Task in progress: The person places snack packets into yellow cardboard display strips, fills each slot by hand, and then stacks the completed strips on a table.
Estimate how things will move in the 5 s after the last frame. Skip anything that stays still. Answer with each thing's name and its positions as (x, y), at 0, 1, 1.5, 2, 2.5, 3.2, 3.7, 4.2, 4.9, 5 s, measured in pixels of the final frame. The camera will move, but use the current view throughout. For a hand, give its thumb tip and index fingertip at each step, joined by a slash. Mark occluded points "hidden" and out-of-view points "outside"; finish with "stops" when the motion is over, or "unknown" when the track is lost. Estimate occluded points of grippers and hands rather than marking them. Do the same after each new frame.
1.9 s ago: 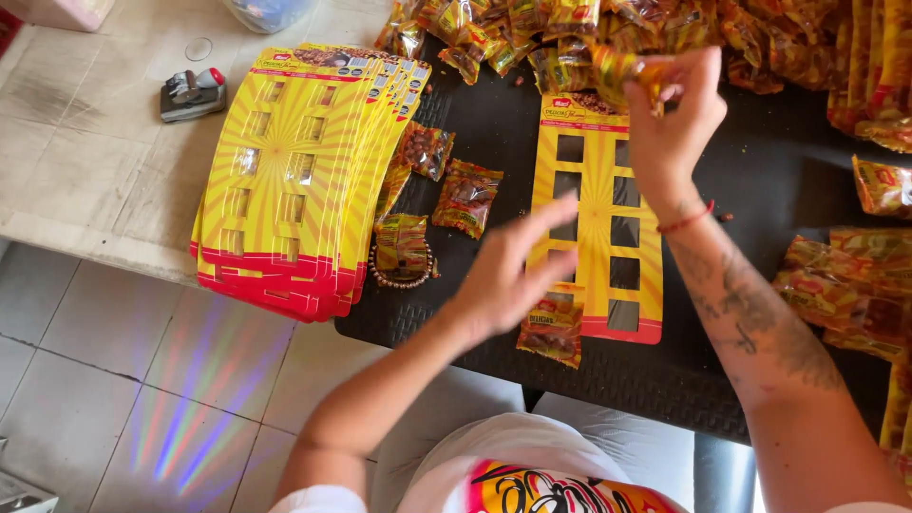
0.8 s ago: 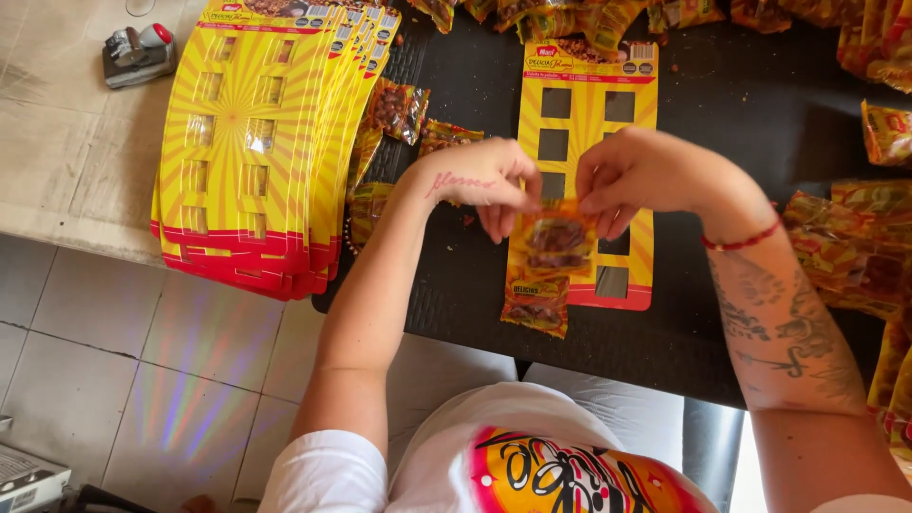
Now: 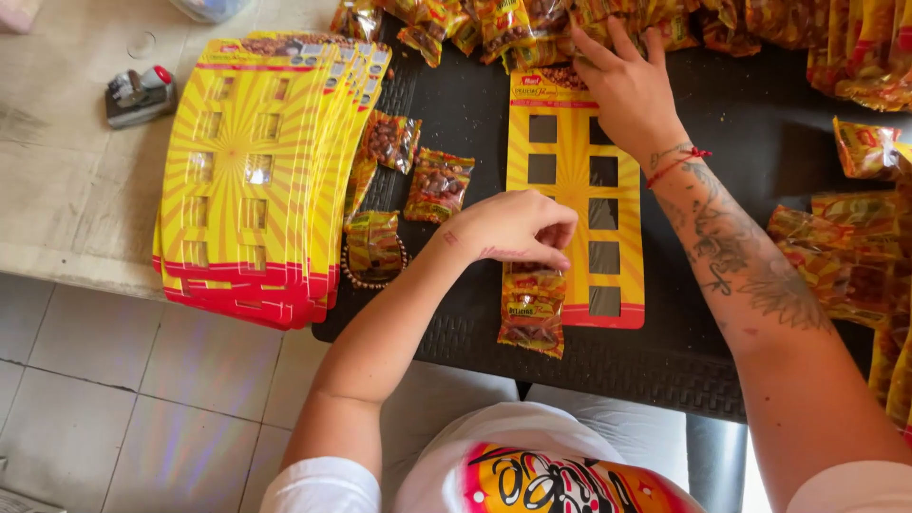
orange snack packet: (606, 29) (563, 128) (556, 172) (541, 226) (539, 224) (540, 232) stops
orange snack packet: hidden hidden hidden hidden (499, 2) (568, 118) (551, 133) (541, 184) (532, 191) (533, 189)
left hand: (570, 266)/(554, 248) (571, 155)/(546, 116) (552, 152)/(564, 119) (524, 197)/(522, 175) (535, 77)/(520, 19) (566, 107)/(564, 101) (542, 101)/(546, 101) (539, 160)/(538, 151) (494, 113)/(487, 100) (467, 108)/(464, 95)
right hand: (608, 86)/(575, 64) (601, 104)/(601, 115) (563, 159)/(573, 126) (565, 188)/(566, 178) (523, 216)/(530, 196) (558, 141)/(564, 114) (558, 154)/(552, 158) (561, 163)/(566, 150) (528, 180)/(515, 175) (528, 180)/(514, 172)

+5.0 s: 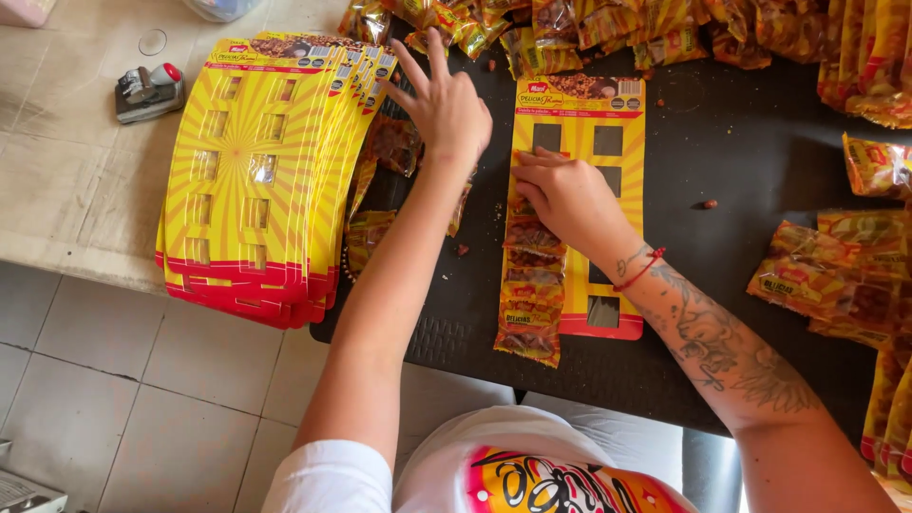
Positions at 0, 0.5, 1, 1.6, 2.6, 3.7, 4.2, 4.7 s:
orange snack packet: (432, 20) (576, 103) (547, 116) (541, 175) (543, 146) stops
orange snack packet: hidden hidden hidden hidden (447, 3) (618, 351) (608, 330) (601, 327)
left hand: (469, 109)/(467, 95) (550, 143)/(555, 100) (535, 129)/(529, 105) (538, 143)/(538, 143) (450, 11)/(457, 27) (595, 304)/(590, 306) (600, 290)/(593, 276) (625, 378)/(648, 317)
right hand: (526, 184)/(512, 175) (573, 122)/(572, 99) (554, 136)/(556, 127) (568, 158)/(568, 154) (546, 166)/(550, 129) (631, 308)/(635, 310) (635, 297)/(647, 292) (708, 98)/(711, 102)

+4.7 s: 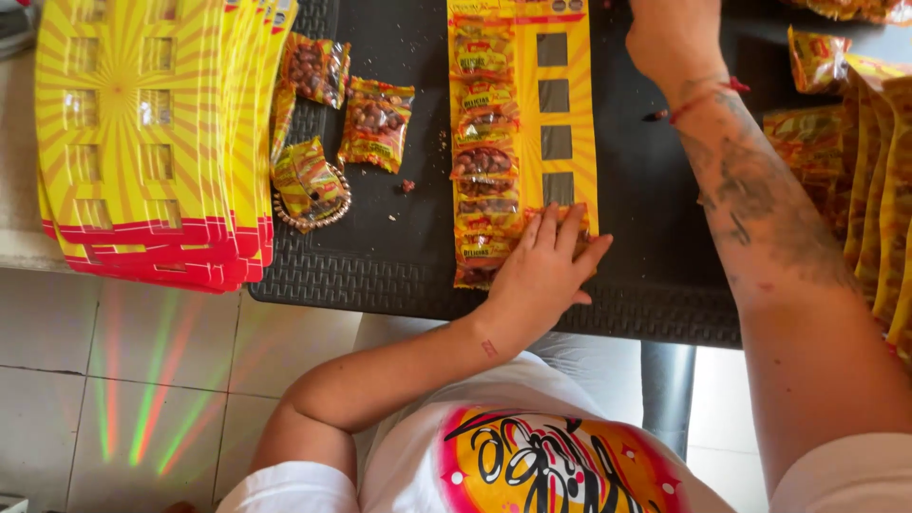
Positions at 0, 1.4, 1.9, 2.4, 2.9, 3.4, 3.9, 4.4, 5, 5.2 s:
orange snack packet: hidden (608, 78) (608, 71) (567, 201) (569, 209) (554, 209) stops
orange snack packet: hidden hidden hidden hidden hidden outside (592, 69) (596, 72) (566, 188) (560, 162)
left hand: (588, 300)/(607, 235) (580, 99)/(575, 92) (557, 66)/(552, 80) (548, 165)/(544, 174) (576, 217)/(578, 192) (601, 149)/(610, 112) (591, 107)/(597, 67) (556, 69)/(560, 76) (568, 159)/(563, 151) (542, 125)/(540, 124)
right hand: outside (636, 83)/(651, 84) (635, 89)/(652, 94) (583, 170)/(583, 155) (624, 64)/(628, 53) outside (658, 82)/(649, 35) (647, 70)/(657, 59) (588, 155)/(603, 138) (576, 130)/(587, 115)

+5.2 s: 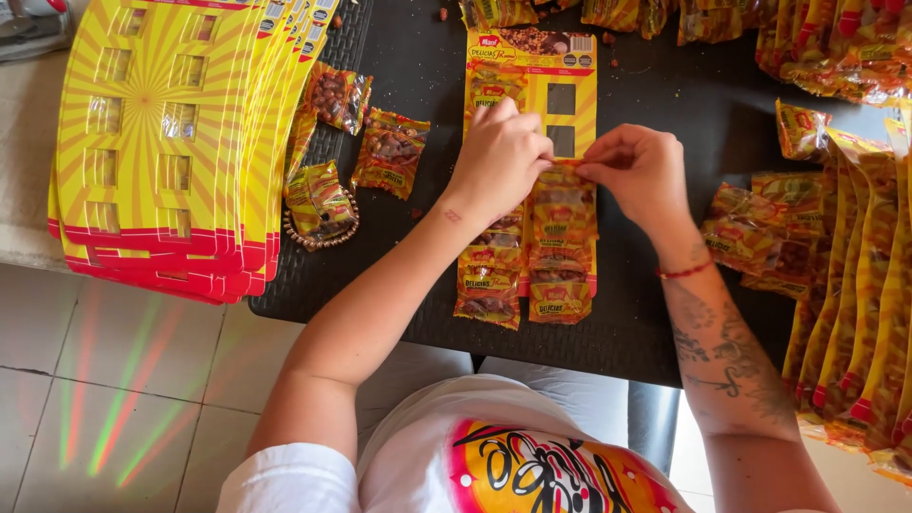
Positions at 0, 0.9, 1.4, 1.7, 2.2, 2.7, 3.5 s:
orange snack packet: hidden (674, 47) (577, 192) (562, 185) (563, 160) stops
orange snack packet: hidden hidden hidden hidden outside (660, 10) (566, 112)
left hand: (547, 164)/(545, 163) (599, 170)/(591, 109) (588, 169)/(579, 148) (555, 146)/(546, 147) (576, 123)/(565, 112) (623, 99)/outside (571, 78)/(557, 81)
right hand: (578, 171)/(589, 158) (676, 57)/(726, 41) (596, 170)/(611, 165) (579, 151)/(587, 154) (631, 44)/(632, 29) (675, 5)/(684, 1) (597, 77)/(599, 89)

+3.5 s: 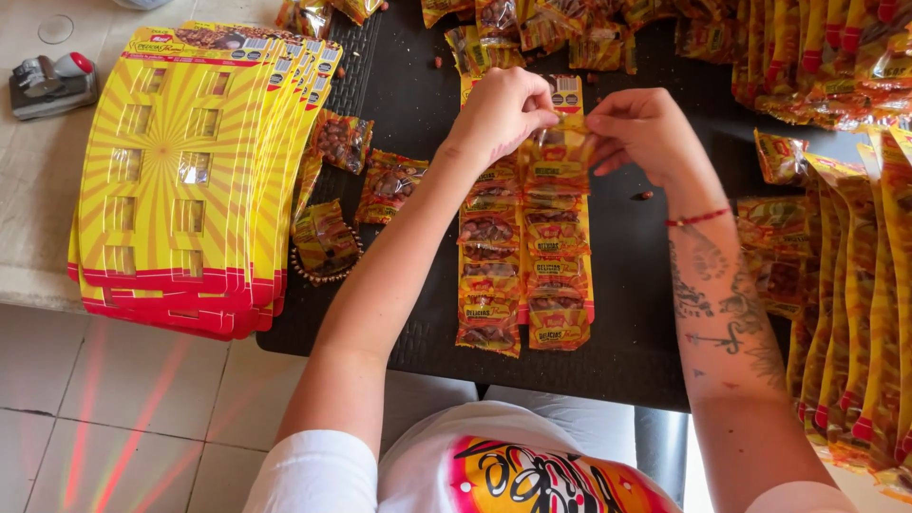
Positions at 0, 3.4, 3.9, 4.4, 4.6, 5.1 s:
yellow cardboard display strip: (160, 165) (160, 165) (140, 179) (122, 112) (48, 105) outside
left hand: (560, 120)/(547, 124) outside (261, 44)/(258, 29) (145, 59)/(90, 15) (90, 94)/(13, 58) outside
right hand: (585, 119)/(586, 130) (661, 334)/(675, 328) (558, 257)/(564, 249) (216, 198)/(201, 72) (211, 199)/(185, 78) (222, 218)/(174, 113)

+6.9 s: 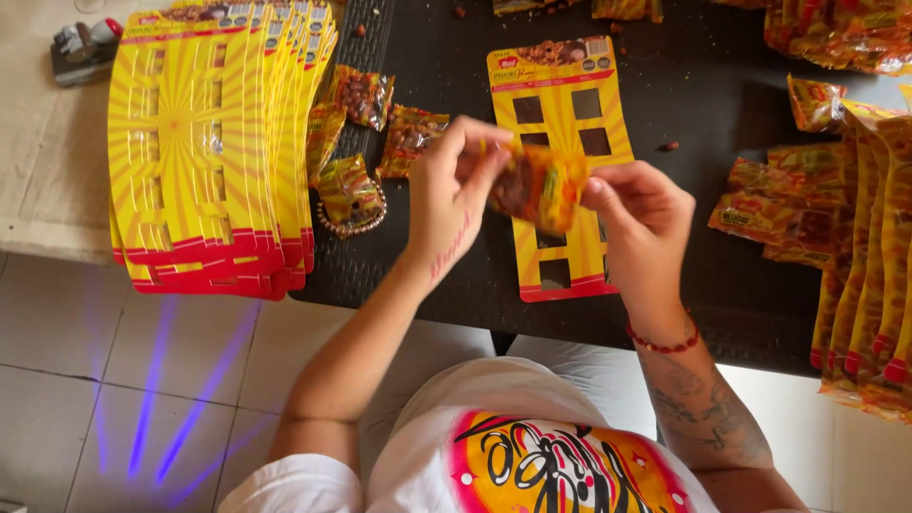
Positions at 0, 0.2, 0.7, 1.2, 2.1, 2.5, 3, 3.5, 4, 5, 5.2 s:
orange snack packet: (537, 187) (531, 232) (607, 321) (550, 292) (538, 279) (540, 288) stops
orange snack packet: hidden hidden hidden hidden hidden (627, 72) (568, 175) (536, 248) (526, 237) (536, 239) (536, 239)
left hand: (507, 148)/(507, 142) (492, 212)/(486, 217) (518, 277)/(524, 258) (535, 264)/(525, 264) (558, 320)/(550, 265) (599, 158)/(583, 73) (577, 189)/(594, 154) (511, 219)/(508, 221) (505, 205)/(491, 175) (595, 191)/(606, 121) (577, 159)/(589, 140)
right hand: (587, 180)/(588, 176) (578, 250)/(580, 218) (638, 316)/(649, 303) (569, 262)/(575, 257) (704, 39)/(712, 23) (642, 90)/(657, 77) (591, 155)/(606, 152) (564, 219)/(566, 215) (513, 246)/(519, 224) (658, 107)/(660, 89) (662, 108)/(684, 92)

